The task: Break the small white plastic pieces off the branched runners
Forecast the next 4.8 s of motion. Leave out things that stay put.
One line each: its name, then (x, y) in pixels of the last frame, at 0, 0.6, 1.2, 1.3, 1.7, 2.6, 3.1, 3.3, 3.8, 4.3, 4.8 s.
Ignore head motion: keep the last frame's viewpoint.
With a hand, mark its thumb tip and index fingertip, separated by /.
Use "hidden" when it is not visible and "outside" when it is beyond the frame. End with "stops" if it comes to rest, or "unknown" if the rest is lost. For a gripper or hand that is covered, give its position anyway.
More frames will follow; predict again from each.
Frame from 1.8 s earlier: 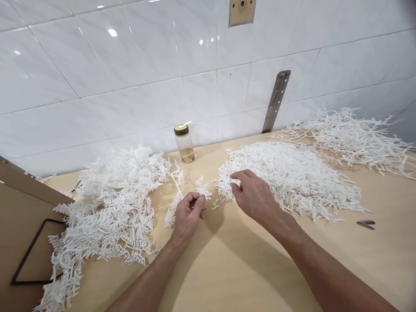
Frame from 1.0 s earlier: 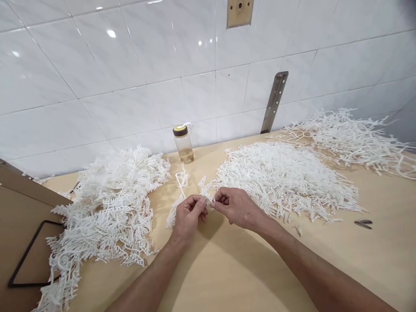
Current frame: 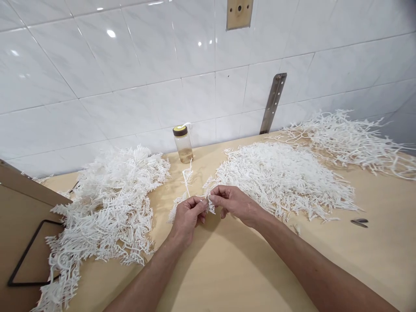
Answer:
left hand: (209, 200)/(207, 208) (206, 199)/(205, 202) (206, 197)/(203, 204) (206, 197)/(203, 204) (205, 196)/(201, 202) (204, 195)/(200, 201) (201, 195)/(198, 201) (203, 196)/(199, 201) (208, 198)/(203, 204) (208, 198)/(203, 206) (210, 201)/(206, 209)
right hand: (208, 198)/(210, 202) (206, 202)/(211, 202) (206, 201)/(213, 207) (206, 200)/(213, 207) (206, 204)/(212, 208) (203, 210)/(206, 208) (202, 210)/(210, 215) (207, 206)/(208, 207) (207, 200)/(210, 203) (206, 197)/(207, 201) (208, 200)/(212, 204)

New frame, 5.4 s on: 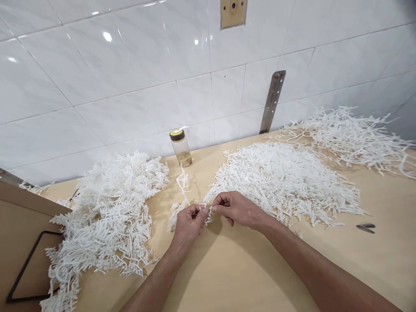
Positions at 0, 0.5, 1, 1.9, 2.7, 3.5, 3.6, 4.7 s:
white branched plastic runner: (190, 205) (192, 202) (195, 203) (197, 202) (198, 196) stops
left hand: (211, 208)/(208, 216) (215, 206)/(211, 214) (216, 210)/(211, 217) (218, 206)/(215, 213) (217, 198)/(214, 207) stops
right hand: (213, 208)/(215, 213) (218, 206)/(215, 210) (219, 208)/(218, 212) (223, 201)/(220, 206) (225, 191)/(221, 193) (218, 197)/(218, 202) stops

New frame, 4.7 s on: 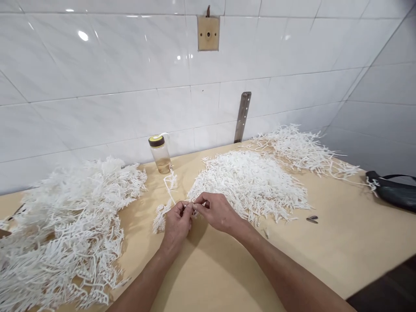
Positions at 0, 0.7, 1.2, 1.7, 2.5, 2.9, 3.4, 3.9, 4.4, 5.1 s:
white branched plastic runner: (176, 204) (175, 205) (177, 206) (177, 206) (176, 206) (175, 206) (171, 205) (171, 205) (165, 201) (168, 202)
left hand: (194, 203)/(193, 212) (193, 205)/(193, 213) (193, 207)/(194, 214) (194, 207)/(194, 214) (193, 207)/(193, 214) (193, 208)/(193, 215) (189, 202)/(188, 212) (191, 202)/(189, 212) (181, 199)/(180, 207) (185, 200)/(184, 208)
right hand: (197, 205)/(194, 208) (199, 208)/(198, 213) (201, 210)/(200, 216) (201, 210)/(200, 214) (199, 209)/(197, 215) (200, 210)/(201, 217) (209, 197)/(209, 201) (211, 194)/(209, 197) (195, 207)/(189, 208) (196, 201)/(190, 198)

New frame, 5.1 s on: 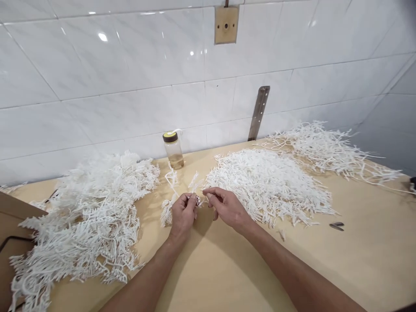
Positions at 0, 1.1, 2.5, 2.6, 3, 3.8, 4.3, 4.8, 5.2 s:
right hand: (208, 196)/(202, 193) (205, 203)/(206, 206) (213, 192)/(213, 196) (207, 199)/(205, 201) (203, 204)/(204, 208) (206, 206)/(204, 209) (207, 204)/(210, 209) (224, 189)/(223, 190) (205, 204)/(202, 202)

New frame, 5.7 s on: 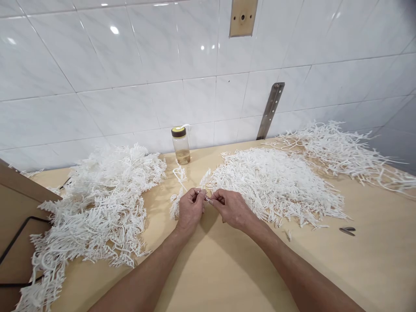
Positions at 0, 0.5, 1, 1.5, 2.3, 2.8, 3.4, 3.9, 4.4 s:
left hand: (207, 190)/(205, 197) (203, 187)/(201, 195) (207, 187)/(205, 196) (206, 187)/(204, 196) (207, 188)/(205, 192) (208, 194)/(211, 194) (211, 194)/(213, 193) (211, 189)/(212, 199) (212, 193)/(214, 194)
right hand: (213, 200)/(213, 206) (211, 212)/(210, 217) (208, 202)/(209, 200) (208, 200)/(208, 204) (223, 191)/(222, 190) (222, 177)/(224, 191) (214, 192)/(219, 185) (214, 196)/(215, 182) (217, 194)/(219, 183)

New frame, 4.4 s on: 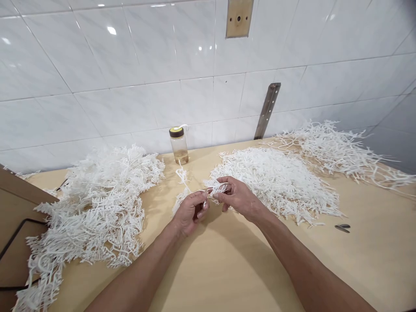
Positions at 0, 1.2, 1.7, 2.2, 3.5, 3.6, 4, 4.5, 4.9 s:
left hand: (209, 193)/(212, 194) (212, 193)/(209, 202) (207, 189)/(206, 193) (213, 193)/(211, 195) (212, 192)/(208, 199) (213, 192)/(209, 195) (208, 188)/(206, 199) (213, 194)/(209, 199) (214, 193)/(207, 204)
right hand: (214, 194)/(217, 182) (213, 199)/(214, 184) (216, 189)/(217, 199) (216, 185)/(217, 200) (217, 193)/(215, 194) (218, 192)/(216, 191) (217, 193)/(214, 191) (220, 191)/(215, 190) (220, 190)/(215, 191)

